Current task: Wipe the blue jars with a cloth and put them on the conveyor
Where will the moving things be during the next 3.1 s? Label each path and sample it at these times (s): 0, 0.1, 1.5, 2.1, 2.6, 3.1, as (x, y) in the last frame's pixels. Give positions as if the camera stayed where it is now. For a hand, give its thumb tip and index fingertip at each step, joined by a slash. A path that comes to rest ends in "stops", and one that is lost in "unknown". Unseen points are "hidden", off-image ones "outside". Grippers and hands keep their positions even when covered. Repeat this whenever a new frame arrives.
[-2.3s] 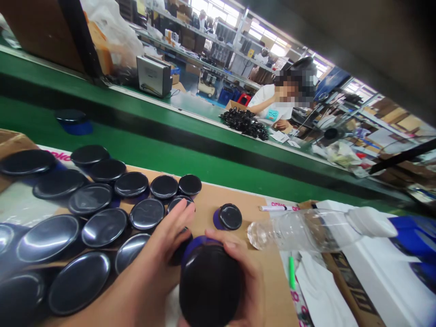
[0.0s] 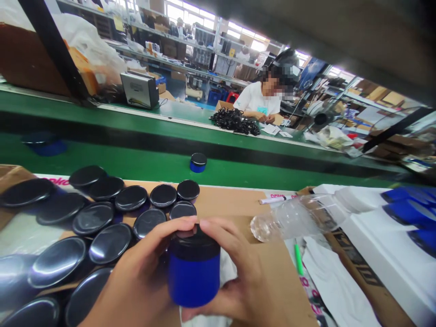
blue jar with black lid: (194, 266) (195, 266) (189, 266) (193, 280) (174, 243) (198, 293)
crumpled white cloth: (223, 277) (223, 277) (223, 277) (223, 277) (223, 277) (222, 306)
left hand: (190, 262)/(198, 227) (187, 260)/(195, 226) (193, 270)/(196, 228) (198, 300)/(199, 242) (192, 257)/(180, 212) (209, 306)/(208, 257)
right hand: (173, 326)/(204, 222) outside/(204, 224) (216, 230)/(187, 218) outside/(203, 221) (255, 254)/(238, 233) (226, 278)/(231, 242)

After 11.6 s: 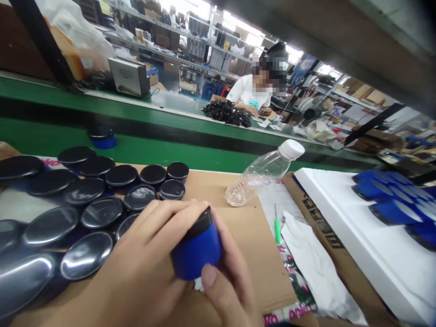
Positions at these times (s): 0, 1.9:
right hand: (201, 266)/(213, 213) (248, 219)/(234, 219)

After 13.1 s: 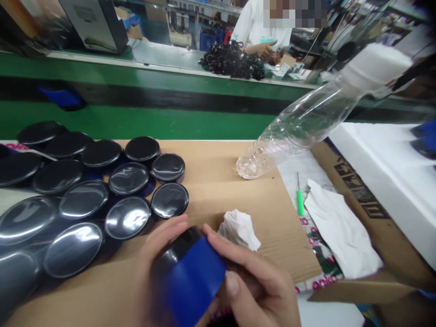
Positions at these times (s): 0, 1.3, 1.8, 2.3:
blue jar with black lid: (189, 277) (210, 280) (199, 279) (206, 282)
right hand: (211, 280)/(215, 242) (222, 237)/(200, 236) (216, 234)/(191, 224) (220, 255)/(199, 232)

